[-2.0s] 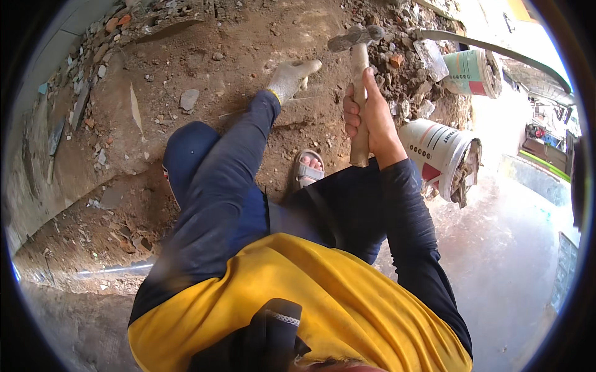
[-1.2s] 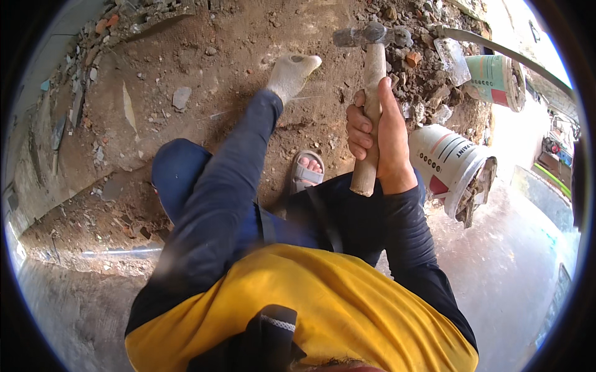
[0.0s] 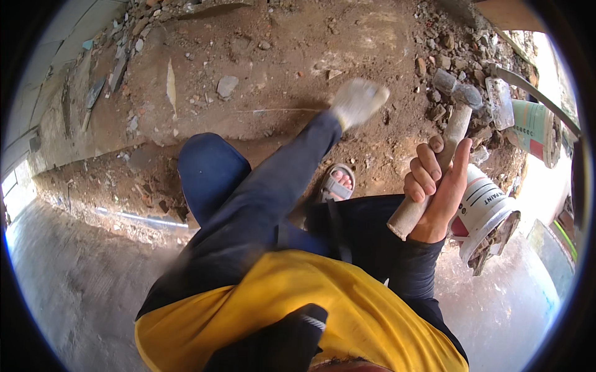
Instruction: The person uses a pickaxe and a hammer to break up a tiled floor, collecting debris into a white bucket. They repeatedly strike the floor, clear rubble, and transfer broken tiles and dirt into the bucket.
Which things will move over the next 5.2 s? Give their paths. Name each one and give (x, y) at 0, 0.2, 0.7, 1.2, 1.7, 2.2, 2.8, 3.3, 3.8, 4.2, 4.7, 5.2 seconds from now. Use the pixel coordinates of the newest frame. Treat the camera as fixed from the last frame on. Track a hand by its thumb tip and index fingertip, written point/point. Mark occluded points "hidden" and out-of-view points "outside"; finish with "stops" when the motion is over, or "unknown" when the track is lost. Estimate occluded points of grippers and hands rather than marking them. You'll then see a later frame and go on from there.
wooden-handled hammer: (451, 138) (442, 137) (466, 142) (498, 103) hidden hidden hidden (410, 118) (447, 103) (420, 89) (544, 56) (330, 19)
steel chisel: (361, 97) (364, 91) (368, 79) (383, 84) (384, 86) (381, 84) (382, 88) (359, 114) (366, 92) (284, 77) (288, 74) (295, 68)
left hand: (383, 96)/(370, 105) (384, 89)/(374, 101) (401, 72)/(385, 84) (400, 100)/(383, 98) (401, 99)/(378, 96) (398, 98)/(377, 95) (394, 104)/(382, 101) (386, 113)/(369, 119) (390, 88)/(378, 103) (313, 65)/(291, 80) (314, 64)/(300, 78) (319, 71)/(308, 79)
right hand: (468, 140)/(438, 145) (459, 139)/(429, 148) (472, 155)/(434, 169) (487, 105)/(460, 110) unknown

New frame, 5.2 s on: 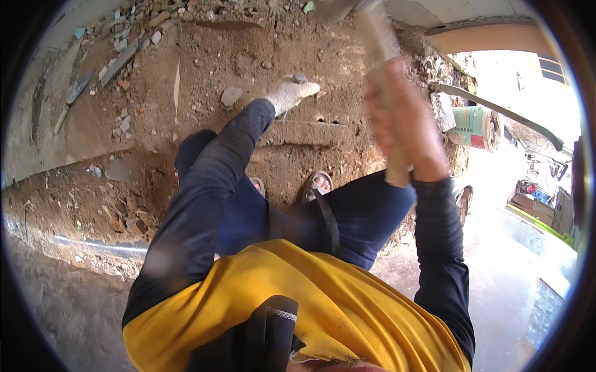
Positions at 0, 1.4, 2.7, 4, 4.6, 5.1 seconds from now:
wooden-handled hammer: (382, 58) (496, 77) (493, 60) (377, 22) (378, 18) (388, 37)
steel chisel: (297, 86) (293, 92) (291, 99) (284, 115) stops
left hand: (317, 90)/(307, 95) (312, 94)/(298, 97) (305, 106)/(298, 103) (282, 125)/(290, 107) (277, 126)/(287, 108) (275, 128)/(291, 108)
right hand: (404, 70)/(378, 94) (542, 78)/(478, 29) (495, 48)/(424, 35) (364, 45)/(368, 47) (363, 60)/(365, 50) (376, 60)/(380, 53)

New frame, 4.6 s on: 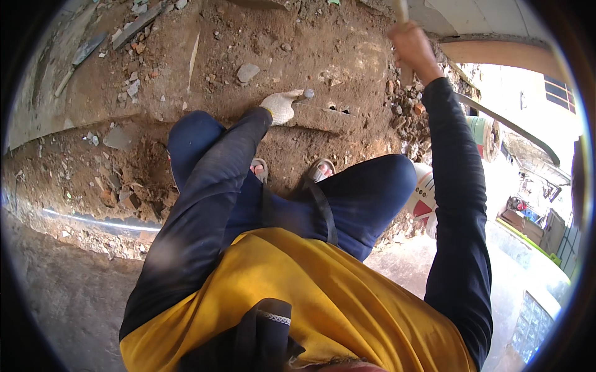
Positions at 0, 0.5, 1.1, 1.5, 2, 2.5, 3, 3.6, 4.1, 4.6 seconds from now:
wooden-handled hammer: (402, 19) (410, 37) (388, 28) (360, 77) (337, 99) (323, 120) (357, 89) (354, 116) (374, 131) (366, 145)
steel chisel: (300, 97) (300, 99) (299, 101) (288, 101) (289, 101) (282, 104) (296, 111) stops
brown mortar chunk: hidden hidden hidden hidden hidden hidden hidden hidden (277, 127) (262, 141)
left hand: (288, 109)/(301, 93) (285, 111)/(303, 93) (285, 114)/(303, 96) (287, 113)/(304, 98) (291, 116)/(299, 107) (287, 125)/(300, 108) (276, 129)/(276, 105) (271, 126)/(276, 109) (269, 137)/(276, 107) (250, 151)/(259, 117)
right hand: (383, 54)/(386, 46) (396, 56)/(400, 51) (376, 58)/(380, 47) (371, 104)/(370, 91) (354, 123)/(351, 105) (343, 142)/(343, 130) (354, 107)/(359, 113) (361, 115)/(354, 131) (368, 139)/(369, 147) (361, 139)/(376, 135)

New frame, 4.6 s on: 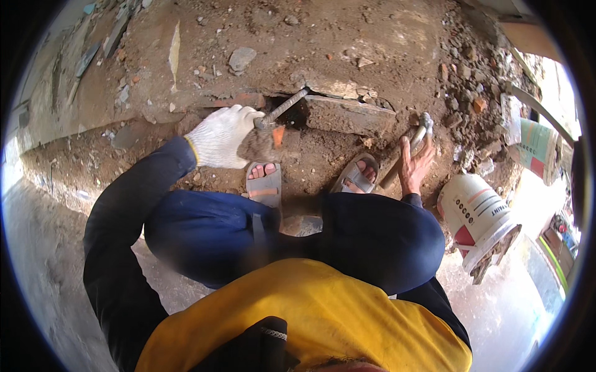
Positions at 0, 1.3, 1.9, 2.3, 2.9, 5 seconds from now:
wooden-handled hammer: (410, 147) (390, 153) (390, 153) (390, 153) (390, 153) (360, 173)
long broken tile and mortar slab: (349, 117) (345, 119) (324, 125) (153, 176) (152, 172) (152, 172)
brown mortar chunk: (261, 144) (272, 139) (277, 155) (198, 195) hidden hidden
left hand: (247, 156)/(258, 113) (243, 143)/(245, 120) (265, 164)/(261, 149) (197, 200)/(187, 199) (254, 111)/(255, 86) (280, 138)/(289, 114)
right hand: (402, 140)/(423, 136) (361, 149)/(377, 114) (343, 150)/(337, 102) (121, 171)/(119, 125) (390, 127)/(399, 126) (354, 181)/(370, 176)

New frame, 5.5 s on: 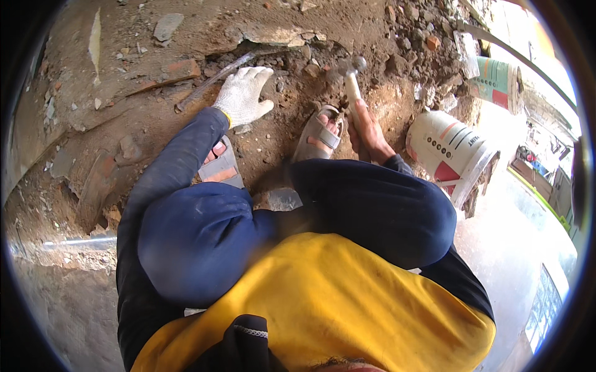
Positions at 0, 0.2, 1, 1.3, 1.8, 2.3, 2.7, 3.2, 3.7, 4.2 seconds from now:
wooden-handled hammer: (353, 91) (356, 99) (369, 102) (366, 83) (221, 33) (224, 30) (227, 27) (222, 11) (286, 56) (300, 80)
steel chisel: (214, 80) (214, 80) (231, 98) (190, 126) (168, 166) (165, 161) (164, 160) (164, 158) (162, 173) (161, 195)
long red brick piece: (172, 73) (172, 73) (172, 73) (172, 73) (172, 73) (172, 73) (172, 73) (172, 73) (172, 73) (175, 88)
left hand: (267, 105)/(267, 71) (267, 102)/(270, 71) (240, 99)/(236, 88) (202, 126)/(202, 123) (176, 156)/(177, 160) (176, 151)/(175, 159) (176, 151)/(174, 157) (179, 150)/(178, 157) (172, 124)/(157, 103) (185, 101)/(179, 83)
right hand: (362, 96)/(351, 120) (366, 105)/(355, 129) (371, 103)/(362, 118) (371, 89)/(363, 106) (213, 33)/(230, 55) (214, 27)/(235, 46) (218, 26)/(239, 47) (226, 11)/(241, 34) (301, 79)/(298, 72) (318, 100)/(306, 93)

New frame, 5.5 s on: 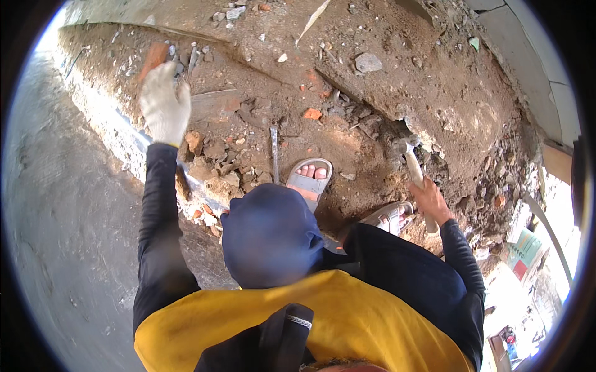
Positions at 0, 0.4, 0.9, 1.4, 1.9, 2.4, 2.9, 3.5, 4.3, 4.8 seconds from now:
wooden-handled hammer: (415, 173) (415, 175) (413, 173) (400, 189) (414, 193) (436, 199) (363, 204) (406, 177) (389, 184) (424, 200)
steel chisel: (275, 154) (275, 154) (275, 154) (275, 154) (275, 154) (275, 154) (275, 154) (275, 154) (275, 154) (263, 148)
small orange brick fragment: (312, 113) (312, 113) (312, 113) (312, 113) (312, 113) (250, 160) (256, 156) stops
left hand: (189, 78)/(183, 64) (324, 135)/(333, 113) (265, 161)/(269, 148) (339, 151)/(353, 133) (355, 188)/(372, 165) (251, 165)/(246, 161) (259, 173)/(253, 168) (261, 219)/(256, 221) (267, 234)/(266, 231) (255, 163)/(259, 156)
right hand: (411, 195)/(410, 185) (416, 201)/(406, 185) (412, 193)/(414, 180) (404, 201)/(412, 199) (414, 205)/(418, 212) (439, 205)/(437, 218) (380, 212)/(390, 202) (407, 188)/(418, 184) (393, 197)/(403, 197) (422, 210)/(425, 215)

